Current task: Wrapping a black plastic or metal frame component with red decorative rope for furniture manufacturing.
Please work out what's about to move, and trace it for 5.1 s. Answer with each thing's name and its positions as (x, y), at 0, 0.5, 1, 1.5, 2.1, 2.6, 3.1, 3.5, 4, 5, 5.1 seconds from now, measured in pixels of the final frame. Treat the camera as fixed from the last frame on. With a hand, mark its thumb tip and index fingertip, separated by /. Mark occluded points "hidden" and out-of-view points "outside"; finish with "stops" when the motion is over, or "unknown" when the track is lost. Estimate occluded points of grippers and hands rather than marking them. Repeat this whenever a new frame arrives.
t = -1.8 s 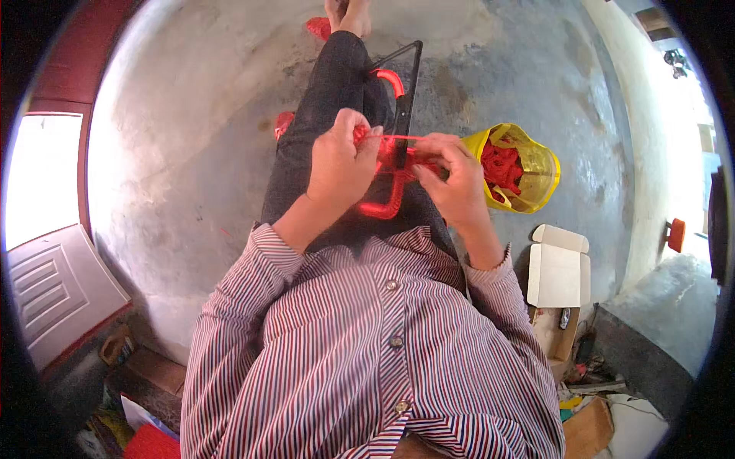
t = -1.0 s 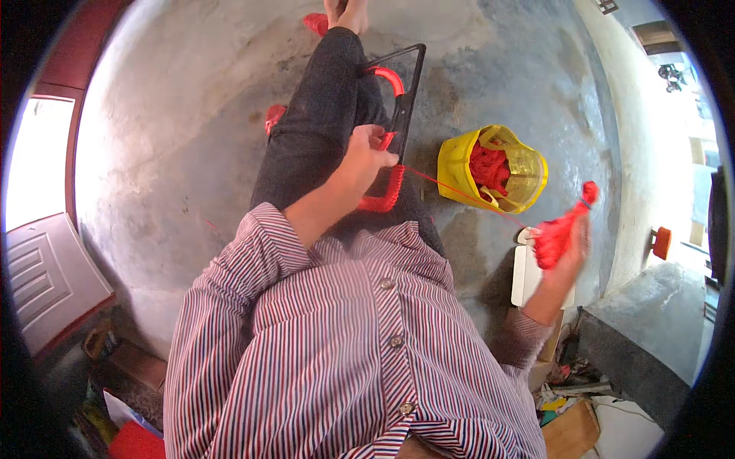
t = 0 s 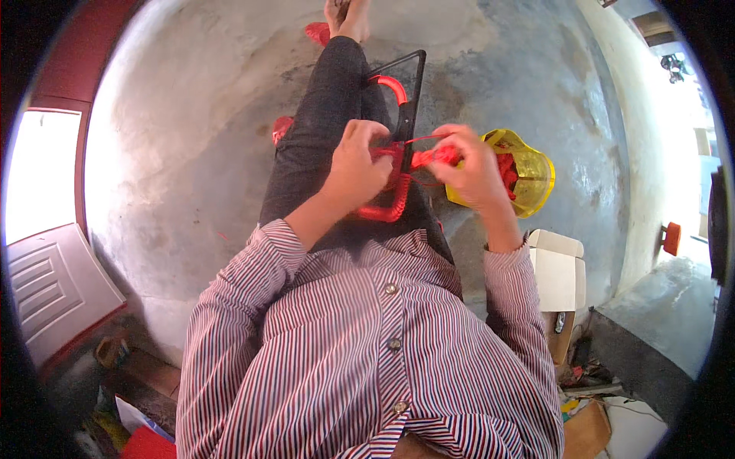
red rope bundle: (411, 161) (516, 357) (513, 254) (385, 157) (541, 268) (505, 234) (286, 101) (383, 187) (583, 224) (512, 240) (521, 253)
left hand: (382, 153)/(381, 133) (397, 172)/(401, 156) (407, 150)/(403, 143) (373, 125)/(368, 135) (396, 151)/(395, 146) (430, 207)/(432, 171) (261, 32)/(294, 12) (374, 189)/(390, 171) (396, 169)/(404, 155) (397, 171)/(404, 136) (419, 186)/(428, 163)
right hand: (431, 167)/(438, 150) (568, 356)/(557, 299) (519, 253)/(514, 239) (411, 176)/(413, 158) (596, 233)/(583, 233) (549, 202)/(532, 196) (472, 191)/(443, 172) (399, 189)/(398, 174) (612, 231)/(607, 210) (506, 252)/(514, 230) (536, 267)/(525, 235)

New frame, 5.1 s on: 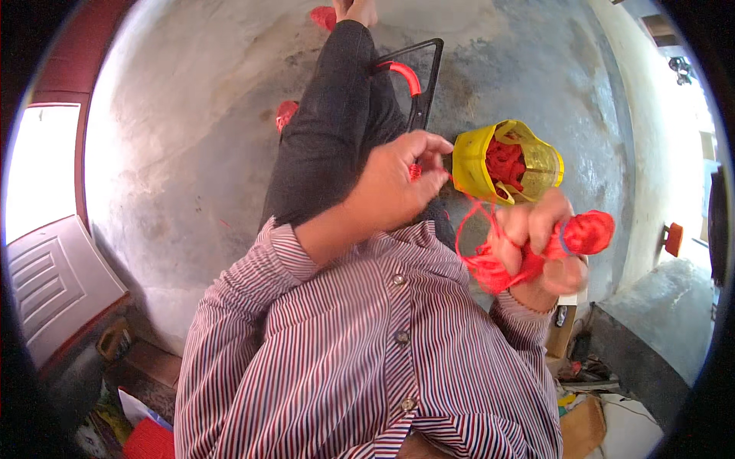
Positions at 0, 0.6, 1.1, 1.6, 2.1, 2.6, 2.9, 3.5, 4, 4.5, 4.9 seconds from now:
red rope bundle: (537, 252) (411, 165) (653, 329) (467, 227) (391, 178) (549, 213) (622, 379) (445, 174) (458, 198) (478, 195) (496, 207)
left hand: (431, 177)/(441, 154) (399, 131)/(405, 141) (406, 146)/(405, 137) (458, 234)/(464, 201) (384, 170)/(395, 159) (406, 158)/(413, 145) (408, 161)/(415, 148) (407, 161)/(414, 148) (411, 166)/(415, 153) (419, 158)/(420, 150) (418, 152)/(418, 126)
right hand: (552, 267)/(543, 235) (437, 176)/(444, 151) (667, 324)/(663, 310) (476, 223)/(459, 214) (421, 165)/(423, 155) (608, 221)/(594, 199) (663, 350)/(637, 354) (427, 153)/(434, 154) (453, 171)/(451, 172) (459, 182)/(467, 170) (475, 196)/(486, 176)

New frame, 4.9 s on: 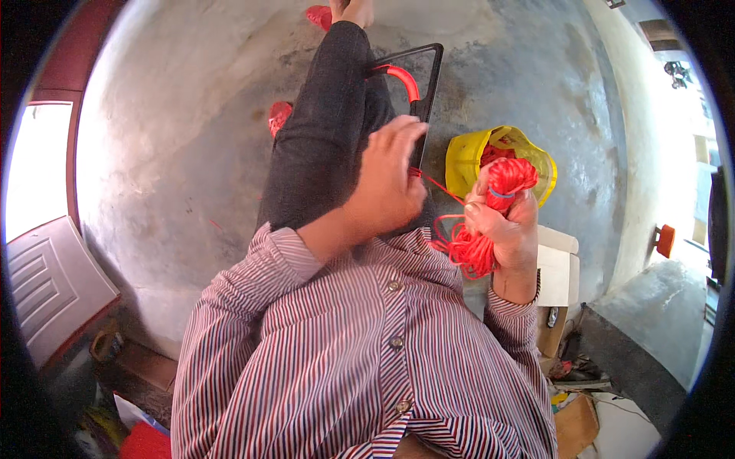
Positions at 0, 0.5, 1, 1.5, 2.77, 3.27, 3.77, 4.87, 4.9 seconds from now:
red rope bundle: (488, 218) (407, 182) (544, 185) (568, 237) (479, 128) (556, 379) (451, 190) (617, 261) (603, 255)
black frame partly wrapped in red rope: (419, 129) (419, 129) (419, 129) (410, 134) (411, 131) (414, 134) (407, 130) stops
left hand: (411, 159)/(411, 133) (389, 157)/(377, 161) (404, 142)/(401, 140) (404, 152)/(396, 136) (398, 157)/(401, 143) (404, 160)/(409, 147) (386, 136)/(374, 138) (390, 131)/(396, 134) (389, 132)/(396, 134)
right hand: (468, 207)/(479, 186) (414, 180)/(413, 168) (586, 172)/(564, 154) (587, 223)/(582, 216) (496, 151)/(491, 140) (607, 375)/(578, 377) (459, 199)/(453, 182) (637, 252)/(635, 243) (628, 244)/(629, 235)

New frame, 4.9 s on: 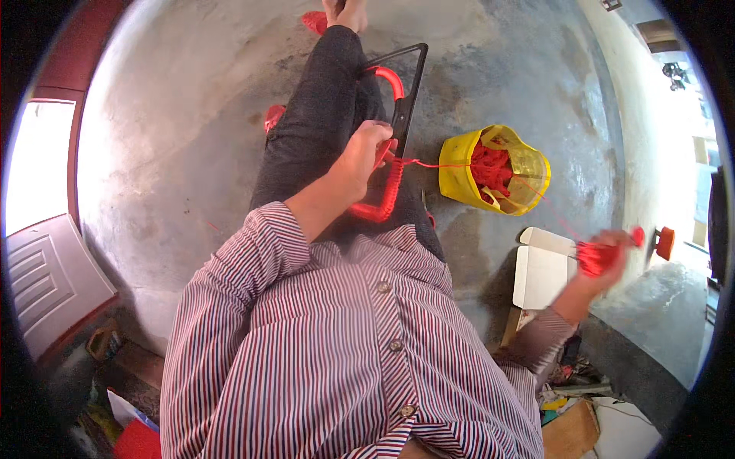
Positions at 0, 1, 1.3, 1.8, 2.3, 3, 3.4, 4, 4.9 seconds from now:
red rope bundle: (603, 254) (467, 202) (378, 129) (415, 162) (566, 218) (507, 216) (423, 180) (574, 173) (445, 231)
left hand: (385, 131)/(392, 133) (423, 196)/(423, 155) (366, 96)/(375, 75) (381, 146)/(384, 131) (394, 167)/(404, 151) (396, 161)/(400, 145) (378, 134)/(371, 140) (401, 124)/(406, 137) (447, 237)/(454, 204)
right hand: (628, 241)/(628, 232) (486, 183)/(461, 178) (470, 162)/(440, 163) (433, 171)/(437, 160) (578, 195)/(573, 186) (488, 210)/(498, 204) (433, 181)/(429, 167) (589, 166)/(579, 149) (449, 219)/(435, 206)

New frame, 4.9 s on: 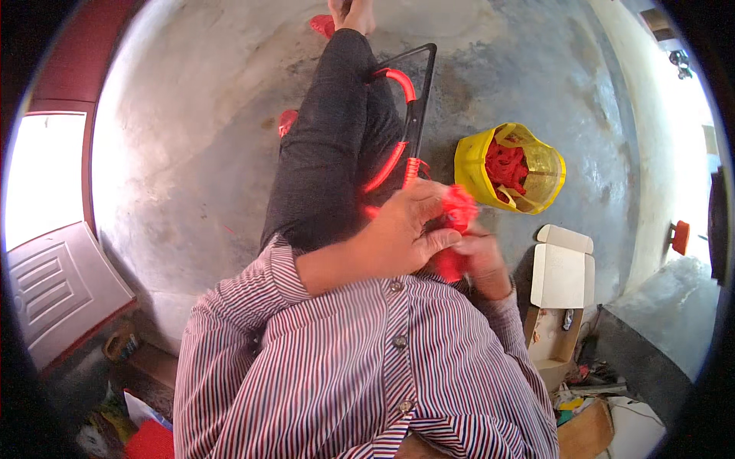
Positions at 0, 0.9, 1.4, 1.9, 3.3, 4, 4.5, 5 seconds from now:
red rope bundle: (455, 232) (524, 148) (462, 178) (463, 173) (459, 181) (526, 230) (400, 171) (589, 175)
left hand: (456, 238)/(462, 205) (397, 151)/(397, 139) (416, 163)/(414, 159) (410, 162)/(408, 155) (407, 167)/(415, 153) (435, 173)/(441, 150) (383, 139)/(372, 136) (402, 132)/(401, 127)
right hand: (460, 220)/(446, 207) (571, 164)/(562, 146) (453, 160)/(451, 158) (451, 150)/(450, 147) (447, 170)/(445, 169) (550, 257)/(538, 201) (419, 172)/(423, 151) (613, 155)/(602, 151)

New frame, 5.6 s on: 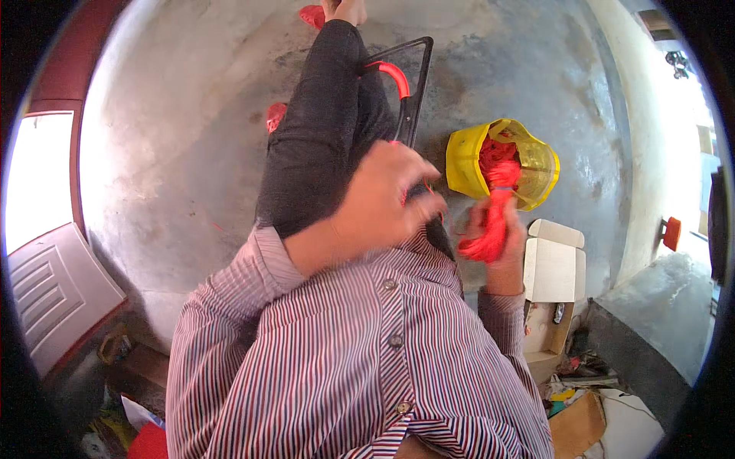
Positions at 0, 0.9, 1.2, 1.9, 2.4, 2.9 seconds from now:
red rope bundle: (494, 215) (418, 156) (547, 125) (459, 174) (643, 223) (403, 178)
left hand: (436, 201)/(431, 172) (392, 158)/(396, 144) (397, 155)/(411, 143) (404, 154)/(409, 144) (431, 189)/(445, 166) (371, 159)/(363, 153)
right hand: (511, 203)/(486, 202) (434, 161)/(433, 144) (572, 150)/(554, 110) (445, 159)/(450, 154) (679, 218)/(667, 228) (409, 192)/(412, 176)

